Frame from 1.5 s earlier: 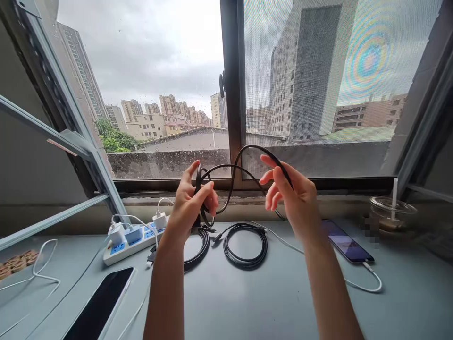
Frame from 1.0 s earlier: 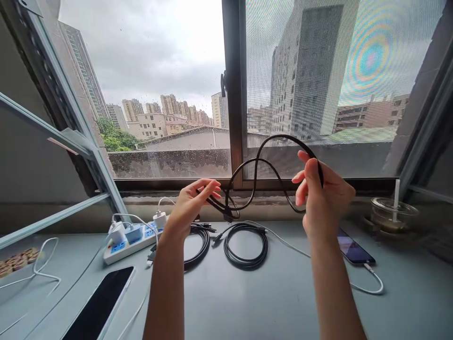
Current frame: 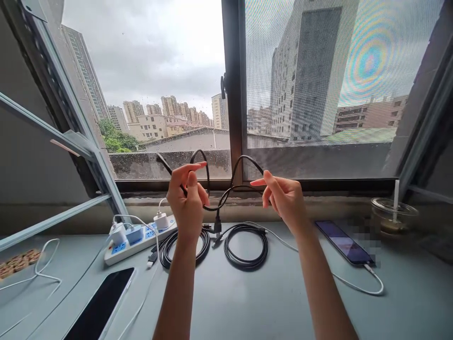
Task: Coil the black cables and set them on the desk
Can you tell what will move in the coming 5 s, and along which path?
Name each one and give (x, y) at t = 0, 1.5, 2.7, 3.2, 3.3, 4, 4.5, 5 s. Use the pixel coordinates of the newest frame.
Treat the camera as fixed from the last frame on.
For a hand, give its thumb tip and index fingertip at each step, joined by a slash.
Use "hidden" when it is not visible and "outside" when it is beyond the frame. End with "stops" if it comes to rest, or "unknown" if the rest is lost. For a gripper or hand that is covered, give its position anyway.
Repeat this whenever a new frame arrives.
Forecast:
black HDMI cable: (221, 189) (222, 197) (230, 192) (229, 194) (229, 197) (263, 199) (255, 179) (259, 195)
left hand: (196, 171)/(200, 170) (146, 177)/(136, 186) (127, 186)/(114, 201) (159, 180)/(146, 190) (158, 186)/(157, 191) (247, 209)/(256, 240) (206, 179)/(223, 166) (235, 189)/(233, 166)
right hand: (264, 173)/(251, 188) (279, 184)/(276, 187) (322, 169)/(312, 173) (290, 170)/(280, 172) (288, 171)/(271, 178) (263, 176)/(257, 168) (281, 179)/(278, 165) (272, 176)/(261, 164)

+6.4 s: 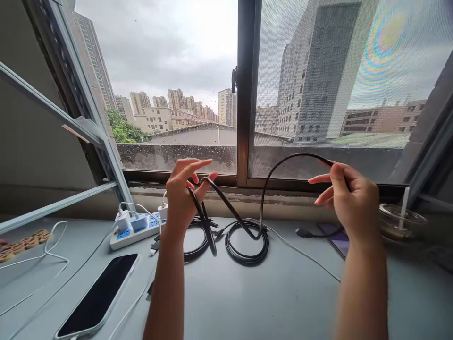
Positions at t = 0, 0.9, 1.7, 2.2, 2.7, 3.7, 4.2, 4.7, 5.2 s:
black HDMI cable: (248, 203) (244, 213) (263, 192) (250, 204) (270, 182) (278, 197) (284, 182) (262, 179) (248, 193)
left hand: (217, 176)/(214, 162) (239, 182)/(244, 170) (240, 175)/(239, 185) (226, 176)/(218, 197) (244, 173)/(235, 197) (261, 196)/(260, 229) (259, 193)/(268, 205) (238, 170)/(236, 171) (236, 185)/(244, 182)
right hand: (333, 164)/(318, 168) (246, 194)/(247, 190) (278, 178)/(290, 154) (261, 185)/(260, 165) (287, 176)/(294, 153) (290, 186)/(292, 188) (305, 186)/(336, 154) (276, 171)/(280, 169) (258, 181)/(260, 176)

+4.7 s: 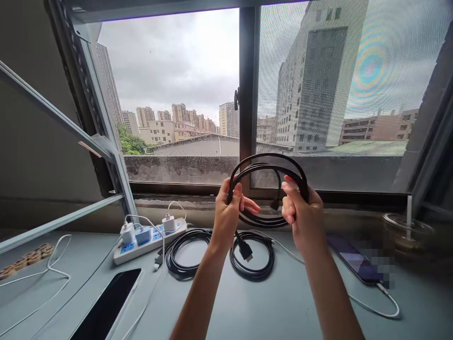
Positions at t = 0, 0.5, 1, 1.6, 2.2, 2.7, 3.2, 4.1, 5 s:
black HDMI cable: (268, 191) (262, 204) (273, 197) hidden hidden hidden (276, 203) hidden (256, 251)
left hand: (245, 183)/(242, 183) (242, 197)/(250, 194) (244, 190)/(239, 190) (232, 180)/(222, 211) (230, 180)/(217, 209) (242, 186)/(224, 209) (251, 193)/(245, 196) (239, 181)/(228, 206) (245, 238)/(239, 233)
right hand: (281, 183)/(284, 181) (263, 192)/(265, 187) (271, 187)/(284, 208) (263, 192)/(261, 192) (261, 189)/(256, 184) (263, 191)/(263, 178) (268, 187)/(262, 182) (260, 191)/(253, 182) (253, 230)/(253, 225)

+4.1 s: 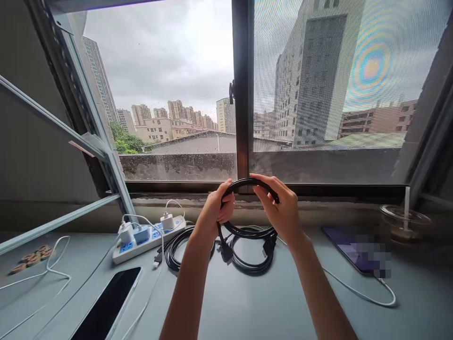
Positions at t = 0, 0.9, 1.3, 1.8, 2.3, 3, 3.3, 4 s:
black HDMI cable: (249, 210) (254, 246) (258, 246) (257, 251) stops
black HDMI cable: (185, 250) (185, 250) (185, 250) (185, 250) (191, 249) (194, 231) (200, 202) hidden
left hand: (234, 178)/(224, 203) (244, 234)/(238, 229) (242, 229)/(236, 227) (217, 227)/(211, 243) (212, 228)/(208, 236) (196, 205)/(198, 210) (195, 191)/(198, 189) (273, 220)/(274, 233)
right hand: (256, 187)/(249, 178) (251, 226)/(251, 221) (254, 228)/(255, 223) (263, 210)/(261, 206) (268, 201)/(265, 197) (263, 205)/(259, 207) (251, 209)/(255, 224) (260, 188)/(255, 188)

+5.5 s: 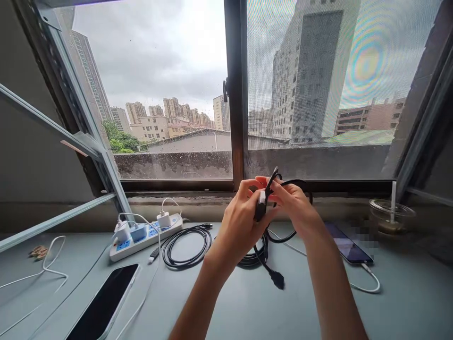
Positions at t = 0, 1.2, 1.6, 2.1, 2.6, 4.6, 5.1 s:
black HDMI cable: (277, 215) (240, 197) (229, 182) (228, 194) (240, 200) (269, 199) (253, 188)
left hand: (280, 210)/(275, 196) (130, 181)/(154, 180) (25, 228)/(112, 197) (155, 172)/(177, 186) (209, 183)/(215, 191) unknown
right hand: (266, 179)/(255, 180) (325, 164)/(306, 175) (382, 168)/(367, 166) (270, 180)/(269, 164) (281, 175)/(282, 163) (274, 194)/(273, 183) (271, 175)/(274, 168)

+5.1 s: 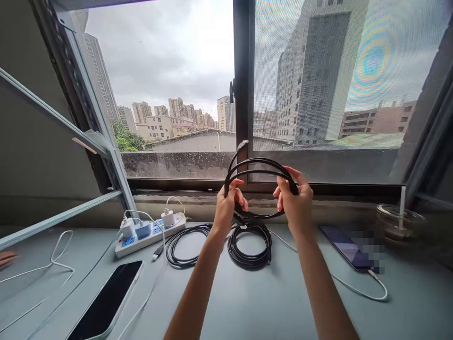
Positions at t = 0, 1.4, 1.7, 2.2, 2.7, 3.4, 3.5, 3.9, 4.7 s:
black HDMI cable: (260, 188) (243, 200) (240, 196) (241, 197) (253, 203) (259, 235) (258, 239) (252, 245) (250, 241)
left hand: (238, 180)/(243, 182) (233, 180)/(217, 204) (219, 176)/(218, 198) (228, 176)/(223, 198) (233, 176)/(224, 201) (251, 209)/(240, 224) (253, 216)/(241, 228) (245, 233)/(239, 235) (233, 217)/(227, 220)
right hand: (278, 175)/(280, 169) (259, 184)/(264, 173) (261, 183)/(265, 181) (259, 188)/(264, 200) (273, 179)/(267, 204) (267, 218)/(265, 208) (269, 226)/(265, 217) (266, 236)/(263, 231) (261, 224)/(260, 217)

